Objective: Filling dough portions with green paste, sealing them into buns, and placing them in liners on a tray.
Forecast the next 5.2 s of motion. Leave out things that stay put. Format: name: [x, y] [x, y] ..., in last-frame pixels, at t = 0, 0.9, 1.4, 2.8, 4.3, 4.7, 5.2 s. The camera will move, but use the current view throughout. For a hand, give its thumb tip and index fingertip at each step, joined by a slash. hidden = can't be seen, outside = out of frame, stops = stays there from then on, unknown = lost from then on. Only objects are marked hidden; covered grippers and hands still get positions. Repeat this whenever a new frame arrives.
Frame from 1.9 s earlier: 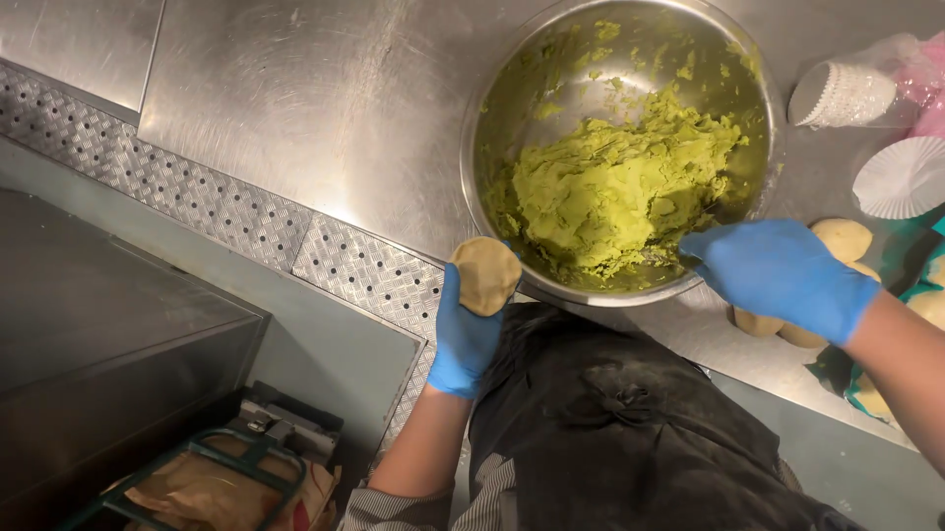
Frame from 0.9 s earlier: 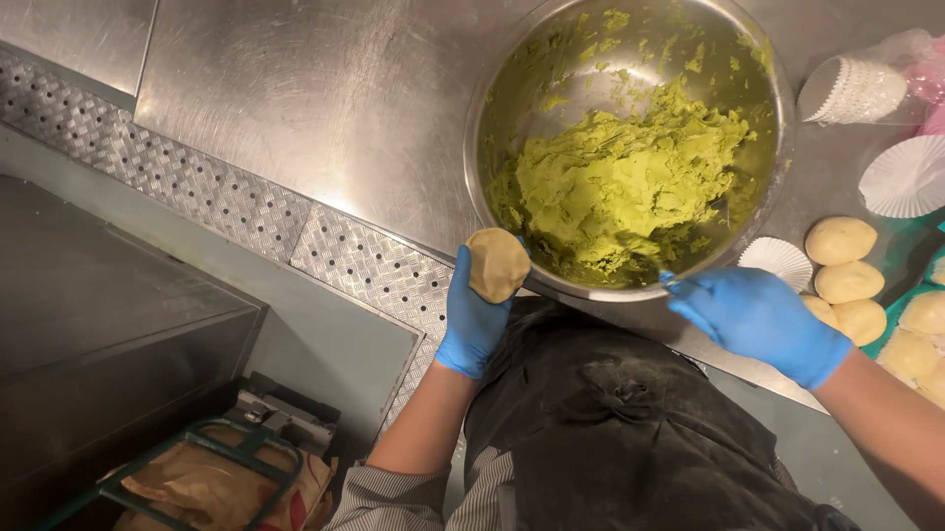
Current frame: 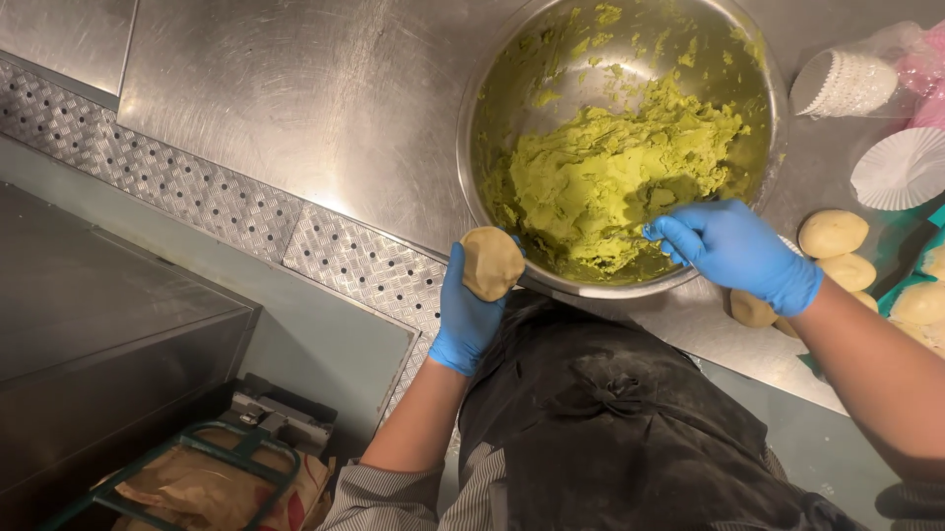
metal spoon: [632, 233] [624, 225] [619, 220] [606, 238] [687, 214] stops
right hand: [663, 228]/[664, 240] [594, 218]/[613, 243] [658, 224]/[660, 237] [643, 236]/[661, 264] [602, 260]/[581, 249] [606, 256]/[575, 247] [574, 242]/[550, 239]

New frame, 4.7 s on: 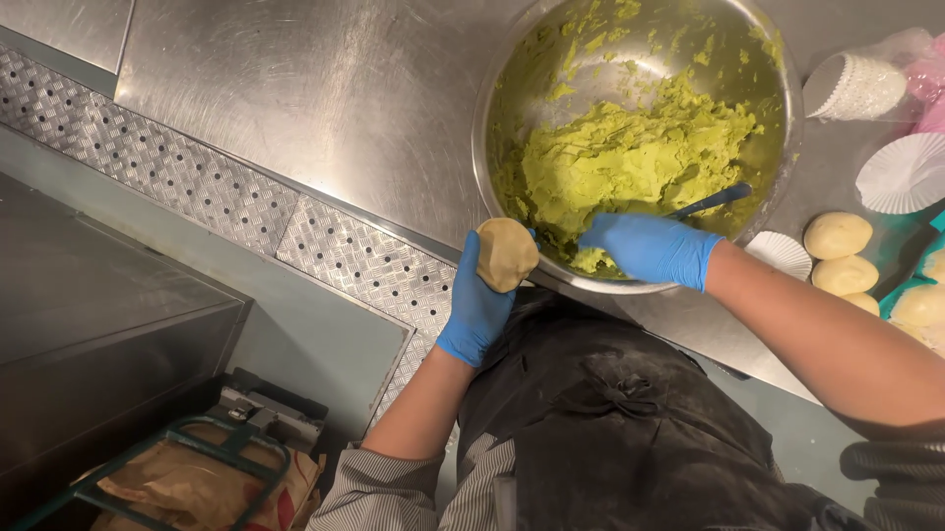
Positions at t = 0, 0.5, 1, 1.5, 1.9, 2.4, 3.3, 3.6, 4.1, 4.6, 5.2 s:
pale dough portion: [505, 254] [503, 251] [503, 251] [563, 243] [595, 253] [650, 282] outside outside outside outside outside
left hand: [465, 235]/[500, 229] [463, 234]/[497, 228] [464, 230]/[500, 225] [536, 203]/[576, 200] [566, 239]/[591, 221] [647, 278]/[663, 261] outside outside outside outside outside
right hand: [616, 253]/[584, 244] [584, 238]/[559, 235] [573, 257]/[556, 243] [587, 254]/[586, 220] [659, 267]/[666, 222] [714, 307]/[697, 282] outside outside outside outside outside

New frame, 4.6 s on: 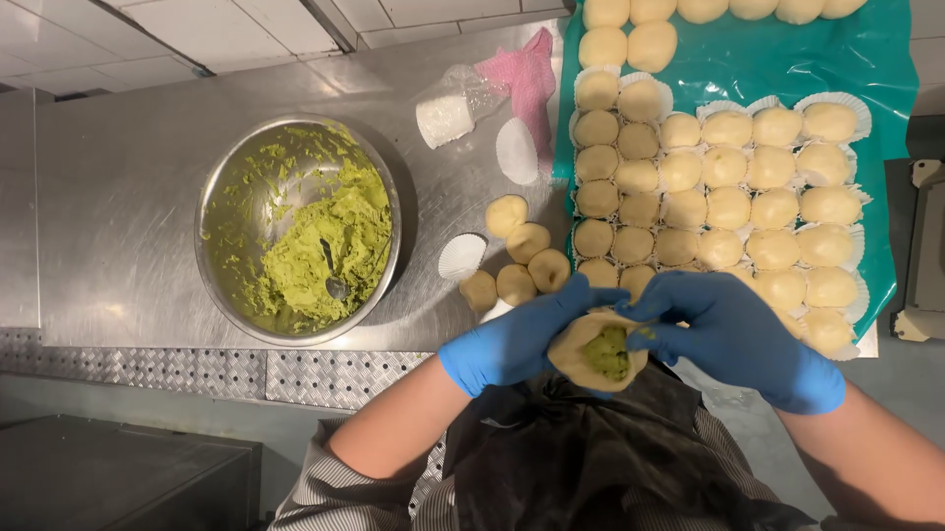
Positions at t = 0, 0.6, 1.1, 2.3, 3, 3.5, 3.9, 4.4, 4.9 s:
pale dough portion: [600, 351] [586, 331] [590, 325] [596, 376] [597, 376] [596, 352] [577, 373] [572, 349] [572, 339]
left hand: [607, 304]/[637, 334] [592, 331]/[614, 301] [584, 326]/[611, 278] [592, 358]/[628, 306] [594, 369]/[597, 355] [589, 357]/[619, 334] [579, 327]/[622, 283] [562, 283]/[616, 251] [529, 257]/[627, 253]
right hand: [642, 341]/[636, 328] [639, 358]/[628, 341] [631, 314]/[637, 322] [625, 375]/[611, 344] [601, 379]/[595, 342] [608, 371]/[634, 369] [590, 406]/[608, 383] [602, 339]/[612, 329] [583, 336]/[595, 331]

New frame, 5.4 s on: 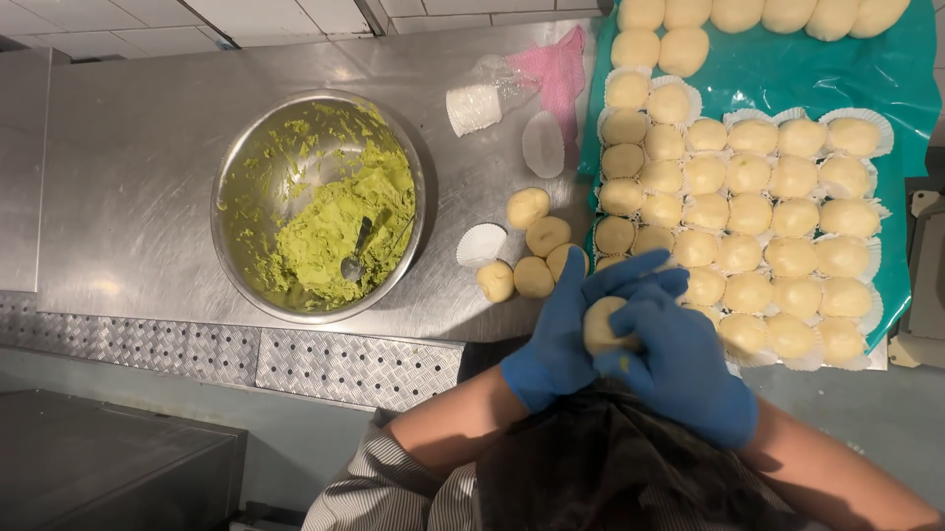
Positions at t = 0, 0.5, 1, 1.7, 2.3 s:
pale dough portion: [607, 326] [735, 334] [749, 313] [622, 289] [627, 263]
white paper liner: [481, 245] [478, 243] [475, 241] [601, 252] [634, 228]
left hand: [576, 249]/[664, 258] [509, 239]/[513, 219] [461, 242]/[456, 232] [588, 268]/[605, 234] [596, 226]/[613, 235]
right hand: [602, 354]/[620, 318] [798, 283]/[746, 306] [796, 273]/[745, 280] [629, 286]/[617, 253] [628, 260]/[651, 226]

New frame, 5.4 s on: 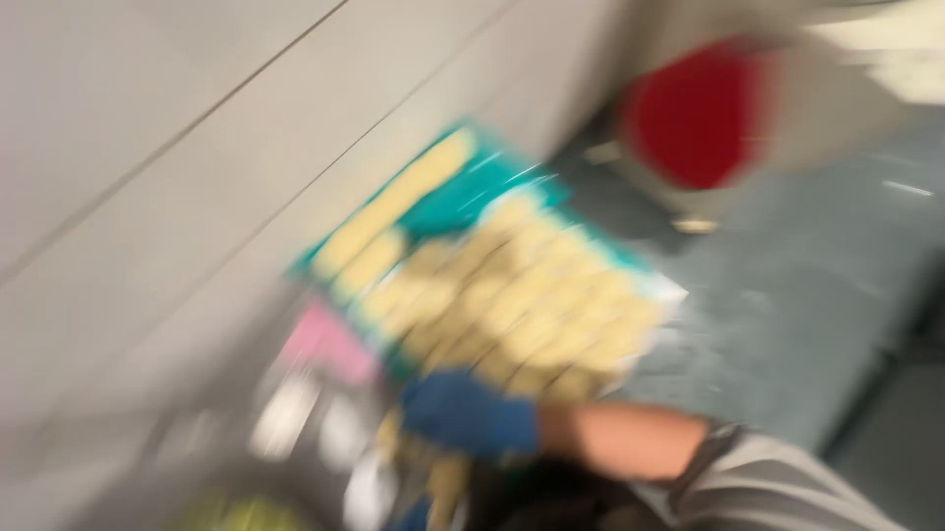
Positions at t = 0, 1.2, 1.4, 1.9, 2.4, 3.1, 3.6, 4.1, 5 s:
pale dough portion: [292, 297] [292, 297] [292, 297] [298, 288] outside outside outside outside outside
left hand: [434, 523]/[425, 525] outside outside outside outside outside outside outside outside
right hand: [414, 428]/[417, 425] [273, 351]/[285, 342] [297, 292]/[298, 271] [289, 287]/[300, 267] outside outside outside outside outside

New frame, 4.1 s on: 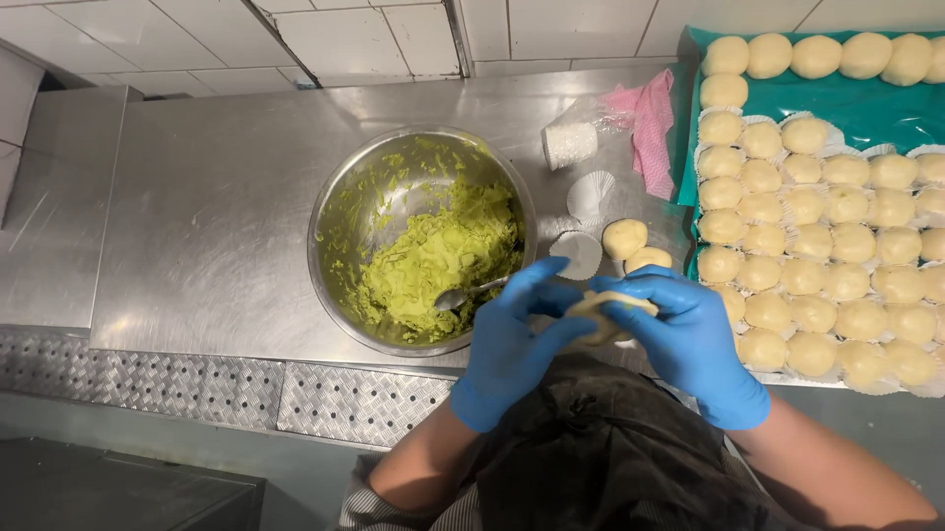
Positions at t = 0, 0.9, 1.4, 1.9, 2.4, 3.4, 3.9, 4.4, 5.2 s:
metal spoon: [470, 291] [470, 291] [470, 291] [465, 293] [464, 300] [457, 317] [471, 311] [473, 310] [464, 306]
pale dough portion: [608, 313] [573, 317] [443, 361] [375, 368] [381, 367] [379, 366] [377, 358] stops
left hand: [587, 323]/[575, 274] [557, 323]/[545, 282] [434, 354]/[452, 340] [335, 379]/[362, 352] [343, 377]/[372, 351] [341, 375]/[370, 348] [335, 371]/[367, 343] [335, 360]/[369, 333] [333, 360]/[369, 340]
right hand: [612, 307]/[605, 294] [581, 314]/[581, 307] [460, 352]/[463, 309] [488, 294]/[482, 276] [490, 297]/[488, 289] [457, 302]/[451, 310] [481, 281]/[474, 296] [494, 277]/[485, 291] [470, 284]/[467, 300]

